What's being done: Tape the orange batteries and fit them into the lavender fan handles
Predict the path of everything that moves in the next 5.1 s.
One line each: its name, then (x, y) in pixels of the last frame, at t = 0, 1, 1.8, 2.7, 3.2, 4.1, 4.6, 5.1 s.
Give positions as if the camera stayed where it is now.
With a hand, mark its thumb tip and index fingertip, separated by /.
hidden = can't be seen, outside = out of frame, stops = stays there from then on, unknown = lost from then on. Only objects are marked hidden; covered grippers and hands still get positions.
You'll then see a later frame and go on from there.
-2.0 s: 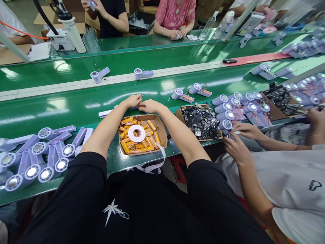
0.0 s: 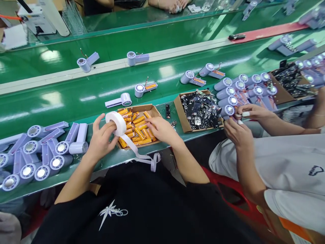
white tape roll: (116, 123) (127, 134) (133, 138) (133, 128) stops
lavender handheld fan: (120, 101) (120, 101) (120, 101) (138, 97) (113, 88) (124, 96) (129, 99) (130, 98)
orange battery: (148, 116) (141, 118) (143, 128) (153, 123) (151, 119) (147, 105) (132, 96) (134, 98)
left hand: (116, 135)/(120, 127) (119, 141)/(129, 139) (140, 150)/(138, 144) (130, 103)/(129, 98) (116, 95)/(116, 83) unknown
right hand: (147, 126)/(142, 125) (141, 127)/(135, 120) (147, 126)/(147, 121) (149, 124)/(152, 113) (148, 123)/(151, 113) (146, 112)/(150, 102) (136, 102)/(133, 95) (136, 103)/(134, 100)

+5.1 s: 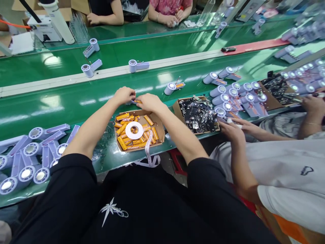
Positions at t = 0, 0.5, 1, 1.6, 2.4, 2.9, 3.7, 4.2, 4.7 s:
white tape roll: (134, 130) (134, 133) (123, 136) (133, 141) (134, 135) (138, 134) (135, 131) stops
lavender handheld fan: (133, 102) (147, 92) stops
lavender handheld fan: (85, 141) (85, 141) (85, 141) (85, 141) (85, 141) (85, 141) (81, 142) (94, 142) (108, 101)
orange battery: (137, 102) (149, 84) stops
orange battery: hidden hidden hidden (155, 129) (147, 131) (158, 125) stops
left hand: (133, 97)/(134, 98) (132, 142)/(133, 136) (124, 148)/(123, 143) (133, 155)/(136, 145) (140, 148)/(139, 136) (138, 144)/(142, 135) (88, 145)/(84, 147) (98, 148)/(97, 146) (107, 106)/(110, 107)
right hand: (138, 107)/(136, 104) (152, 147)/(151, 147) (145, 154)/(142, 153) (154, 131)/(152, 121) (144, 141)/(144, 127) (154, 127)/(162, 118) (156, 126)/(163, 119) unknown

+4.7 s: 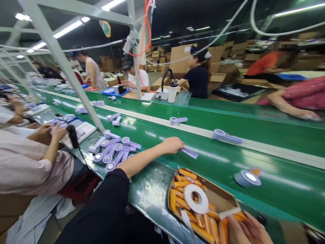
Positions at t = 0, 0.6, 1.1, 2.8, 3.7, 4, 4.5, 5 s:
white tape roll: (196, 199) (196, 199) (196, 199) (192, 188) (180, 187) (175, 184) (180, 186) (185, 199)
lavender handheld fan: (186, 150) (189, 154) (193, 157) (233, 175) stops
orange battery: (234, 216) (206, 155) (199, 158) (242, 183) stops
orange battery: hidden hidden hidden hidden hidden hidden (197, 201) (215, 210)
left hand: (176, 151)/(178, 153) (189, 150)/(187, 150) (191, 150)/(191, 152) (180, 194)/(190, 201) (166, 182)/(177, 188) (163, 182)/(174, 188) (170, 187)/(177, 190) (173, 195)/(183, 205)
right hand: (224, 213)/(234, 210) (198, 158)/(199, 152) (193, 161)/(192, 152) (194, 219)/(204, 226) (181, 217)/(184, 213) (183, 220)/(185, 218) (192, 204)/(197, 202) (204, 211)/(201, 199)

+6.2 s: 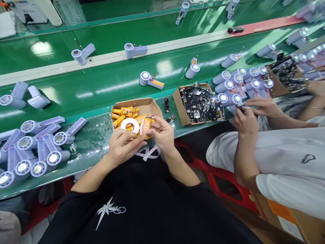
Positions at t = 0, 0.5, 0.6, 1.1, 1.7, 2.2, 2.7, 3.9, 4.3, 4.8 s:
lavender handheld fan: (68, 134) (68, 134) (68, 134) (68, 134) (68, 134) (68, 133) (62, 137) (116, 95) (116, 93) (119, 94)
orange battery: (145, 127) (146, 130) (144, 132) (136, 138) (148, 128) (148, 125) (142, 125) (144, 109) (119, 89) (126, 88)
left hand: (142, 141)/(146, 136) (141, 140)/(142, 138) (140, 139)/(141, 138) (117, 134)/(119, 133) (155, 160)/(155, 159) (105, 120)/(104, 115) (87, 126)/(88, 119) (115, 97)/(117, 98) (117, 91)/(118, 92) (121, 89)/(123, 90)
right hand: (145, 131)/(147, 117) (145, 131)/(145, 120) (143, 138)/(142, 121) (136, 149)/(133, 130) (146, 134)/(146, 118) (144, 130)/(143, 116) (145, 129)/(146, 117) (145, 112)/(149, 104) (122, 93)/(120, 87) (125, 98)/(124, 95)

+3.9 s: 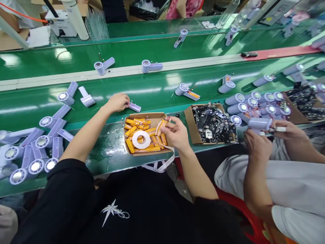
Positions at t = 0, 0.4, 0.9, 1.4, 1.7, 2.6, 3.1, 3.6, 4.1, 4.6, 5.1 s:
white tape roll: (141, 140) (141, 140) (141, 140) (142, 139) (147, 137) (134, 137) (135, 138) (135, 138) (139, 141) (141, 143) (141, 144)
lavender handheld fan: (131, 106) (130, 104) (133, 106) (183, 101) stops
orange battery: (161, 127) (134, 102) (154, 103) (190, 104) stops
orange battery: hidden hidden hidden hidden hidden hidden hidden (152, 132) (161, 136) (163, 139) (162, 140)
left hand: (127, 107)/(129, 107) (131, 101)/(131, 102) (134, 100)/(136, 100) (138, 147)/(143, 137) (144, 147)/(147, 142) (130, 145)/(134, 139) (132, 147)/(136, 142) (132, 147)/(137, 142) (130, 150)/(142, 145) (133, 154)/(145, 148) (134, 152)/(143, 148)
right hand: (159, 128)/(161, 118) (136, 104)/(134, 98) (137, 109)/(136, 105) (146, 155)/(150, 150) (152, 150)/(153, 151) (153, 140)/(150, 136) (146, 137)/(146, 130) (148, 131)/(149, 129) (157, 138)/(155, 132) (153, 141)/(154, 137) (158, 142)/(158, 136)

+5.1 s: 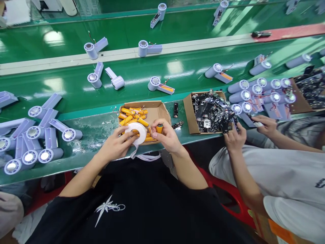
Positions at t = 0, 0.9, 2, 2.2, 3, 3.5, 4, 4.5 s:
white tape roll: (136, 134) (143, 138) (148, 133) (162, 164) (135, 127) stops
lavender handheld fan: (115, 79) (115, 79) (115, 79) (115, 79) (115, 79) (115, 79) (115, 79) (156, 82)
orange battery: (157, 129) (160, 125) (167, 120) (191, 109) (150, 135) (153, 130) (158, 129) (175, 131)
left hand: (129, 142)/(139, 138) (135, 142)/(141, 143) (139, 141)/(148, 143) (150, 159)/(157, 159) (144, 136)/(145, 132) (140, 133)/(147, 134) (160, 101)/(156, 104) (146, 92)/(150, 84)
right hand: (153, 132)/(153, 126) (148, 128)/(145, 122) (159, 124)/(154, 121) (188, 107)/(180, 99) (146, 138)/(141, 127) (148, 135)/(141, 128) (154, 131)/(153, 122) (174, 130)/(174, 120)

